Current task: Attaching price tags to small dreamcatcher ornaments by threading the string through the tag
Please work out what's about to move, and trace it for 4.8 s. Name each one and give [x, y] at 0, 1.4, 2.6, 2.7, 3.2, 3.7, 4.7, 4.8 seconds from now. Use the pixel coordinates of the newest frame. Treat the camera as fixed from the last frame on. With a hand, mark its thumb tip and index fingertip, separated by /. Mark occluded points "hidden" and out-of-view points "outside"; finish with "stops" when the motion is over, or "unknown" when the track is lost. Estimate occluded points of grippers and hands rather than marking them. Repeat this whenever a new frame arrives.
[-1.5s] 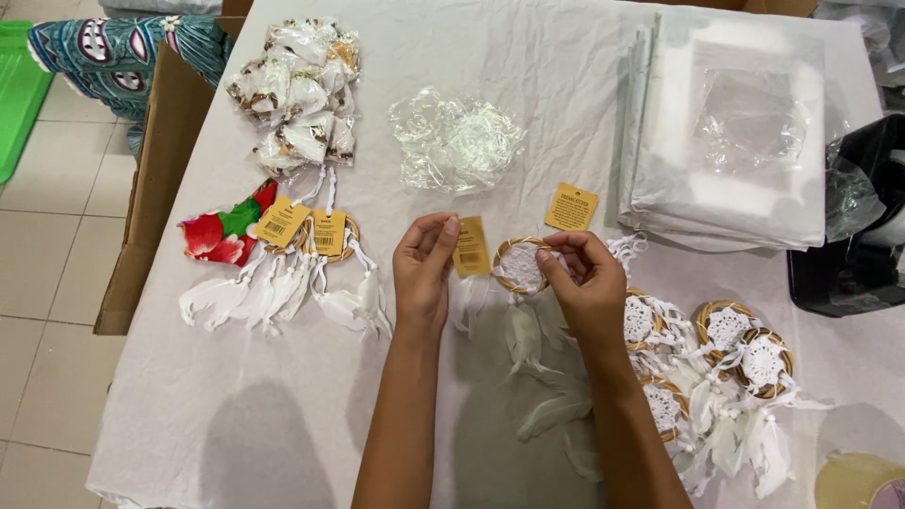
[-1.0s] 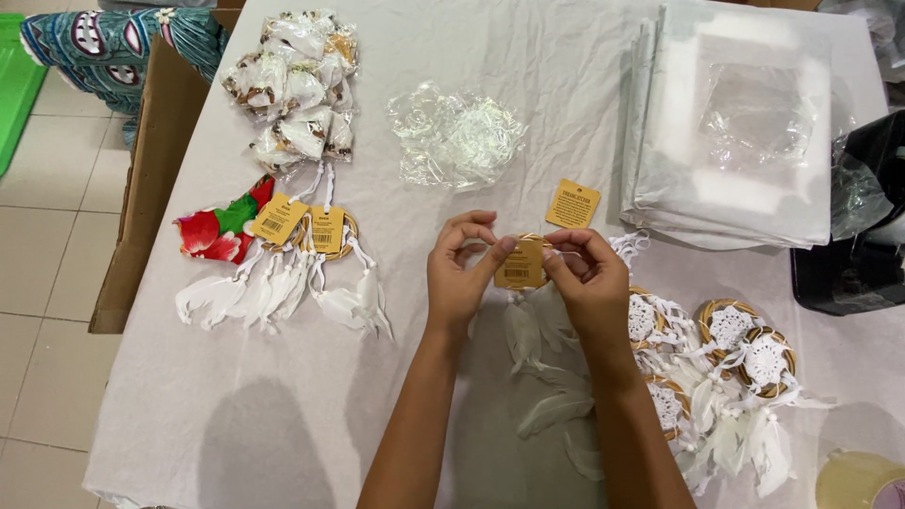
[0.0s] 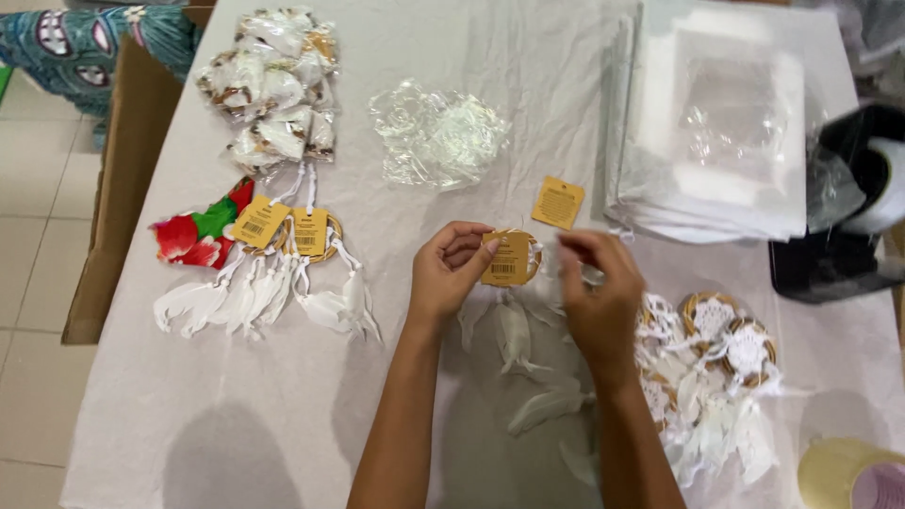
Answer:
left hand: [499, 243]/[490, 228] [526, 255]/[510, 215] [513, 256]/[505, 252] [511, 255]/[505, 253] [531, 263]/[527, 236] [520, 255]/[518, 251] [484, 247]/[476, 236] [461, 237]/[451, 225]
right hand: [560, 247]/[559, 242] [561, 261]/[565, 251] [545, 260]/[545, 253] [548, 256]/[550, 255] [549, 256]/[548, 246] [536, 263]/[538, 230] [570, 247]/[577, 243] [585, 247]/[593, 242]

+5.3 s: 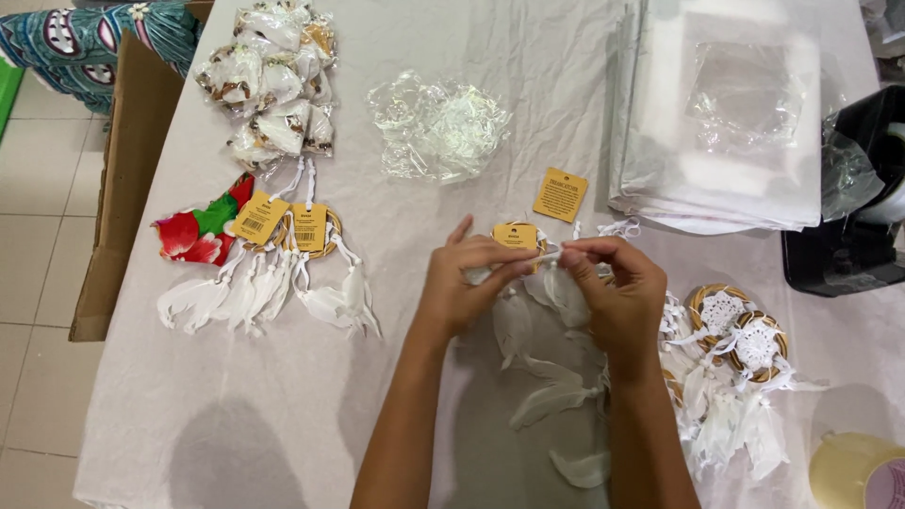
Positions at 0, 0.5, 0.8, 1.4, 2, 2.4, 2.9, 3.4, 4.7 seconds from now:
yellow barcode price tag: [515, 245] [515, 245] [515, 245] [515, 245] [515, 245] [512, 247] [516, 251] [521, 255] [532, 262]
small dreamcatcher with white feathers: [518, 249] [520, 249] [520, 250] [518, 250] [519, 249] [518, 248] [521, 249] [528, 251] [536, 259]
left hand: [531, 267]/[533, 251] [508, 256]/[503, 257] [519, 242]/[527, 271] [499, 232]/[498, 228] [523, 243]/[521, 232] [530, 259]/[503, 209] [525, 255]/[516, 210] [524, 244]/[519, 219] [529, 243]/[528, 228]
right hand: [560, 249]/[568, 244] [590, 237]/[594, 234] [536, 270]/[548, 256] [534, 271]/[536, 266] [550, 252]/[537, 254] [578, 238]/[569, 233] [571, 241]/[567, 236] [546, 247]/[554, 241] [547, 246]/[550, 237]

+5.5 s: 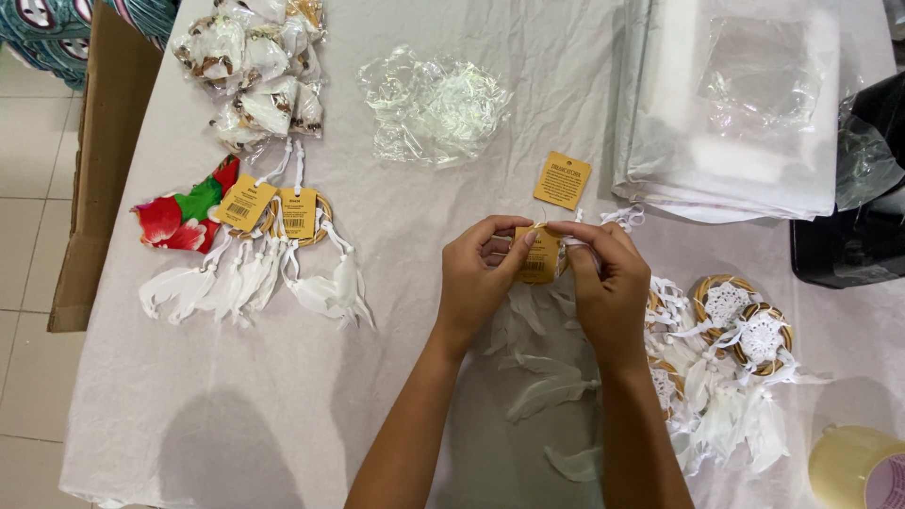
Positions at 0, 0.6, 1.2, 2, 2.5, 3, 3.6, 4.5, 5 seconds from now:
right hand: [573, 241]/[552, 222] [564, 235]/[562, 220] [553, 233]/[564, 228] [560, 232]/[570, 233] [551, 236]/[553, 229] [553, 234]/[552, 228] [553, 233]/[550, 227] [552, 233]/[552, 234] [552, 235]/[552, 235]

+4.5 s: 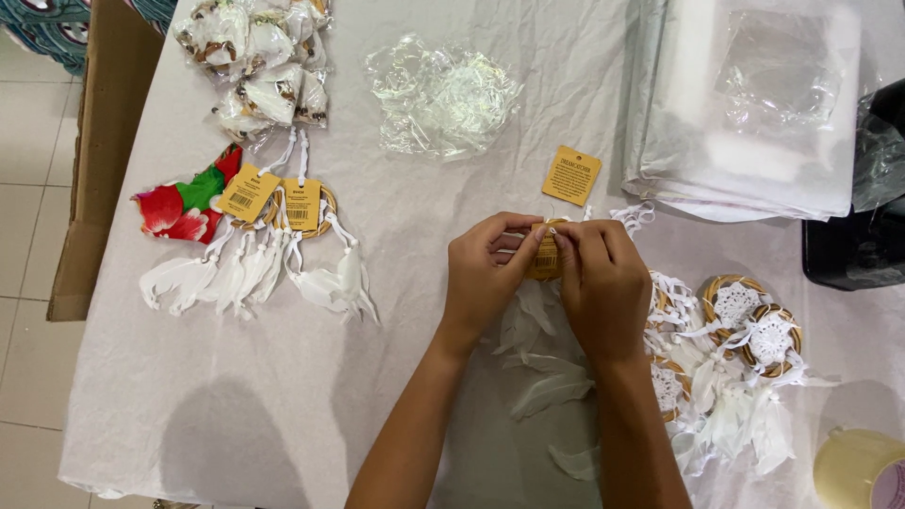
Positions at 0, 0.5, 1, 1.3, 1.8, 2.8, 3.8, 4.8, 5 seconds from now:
left hand: [542, 229]/[540, 222] [549, 234]/[546, 225] [558, 242]/[551, 238] [555, 245]/[547, 234] [546, 248]/[541, 232] [524, 240]/[524, 230] [530, 224]/[515, 212] [543, 245]/[532, 217] [533, 238]/[532, 218]
right hand: [562, 229]/[562, 230] [562, 231]/[562, 232] [564, 239]/[569, 241] [562, 233]/[569, 233] [555, 238]/[557, 234] [547, 244]/[551, 234] [543, 244]/[552, 237] [556, 240]/[568, 228] [566, 235]/[568, 223]

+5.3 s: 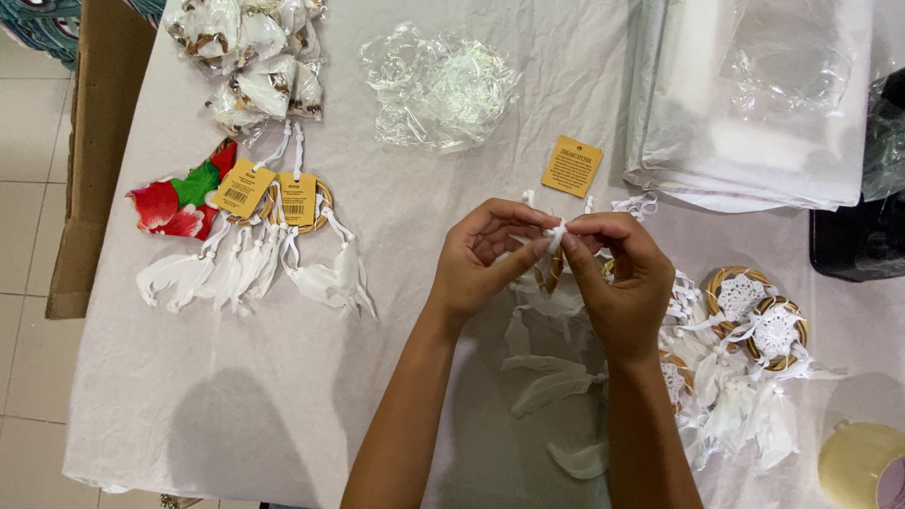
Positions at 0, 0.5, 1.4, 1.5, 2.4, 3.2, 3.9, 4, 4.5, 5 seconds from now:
yellow barcode price tag: [552, 264] [548, 276] [535, 273] [535, 273] [519, 281] [537, 289] [517, 291] [518, 292] [519, 278] [516, 266]
small dreamcatcher with white feathers: [554, 262] [553, 265] [540, 266] [539, 266] [513, 285] [532, 289] [515, 295] [515, 296] [523, 279] [517, 269]
left hand: [552, 248]/[542, 220] [545, 249]/[542, 226] [532, 247]/[526, 227] [530, 241]/[528, 218] [504, 219]/[487, 208] [542, 242]/[519, 223] [508, 212]/[475, 206] [507, 210]/[475, 206] [500, 201]/[475, 198] [470, 192]/[455, 189]
right hand: [563, 234]/[573, 225] [548, 245]/[550, 218] [531, 261]/[537, 250] [533, 257]/[537, 264] [514, 286]/[517, 236] [531, 260]/[513, 264] [519, 288]/[520, 258] [518, 288]/[519, 262] [514, 294]/[513, 235] [510, 279]/[521, 209]

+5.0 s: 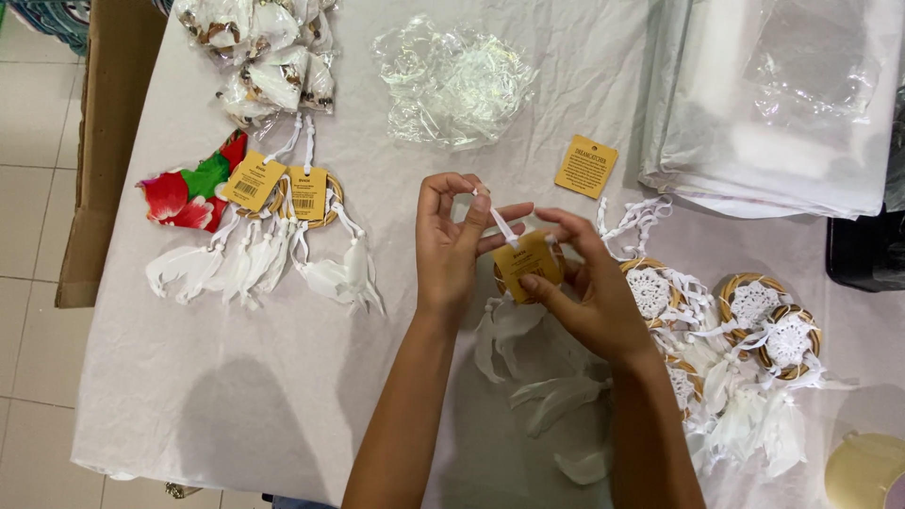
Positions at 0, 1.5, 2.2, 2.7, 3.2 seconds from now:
yellow barcode price tag: [527, 267] [517, 270] [511, 272] [501, 286] [513, 313]
small dreamcatcher with white feathers: [529, 270] [516, 268] [503, 272] [495, 286] [511, 315]
left hand: [484, 191]/[468, 187] [470, 186]/[454, 186] [463, 191]/[448, 176] [498, 214]/[482, 185] [508, 217]/[485, 203]
right hand: [521, 280]/[534, 209] [523, 268]/[534, 277] [526, 274]/[534, 281] [533, 264]/[529, 236] [507, 278]/[495, 289]

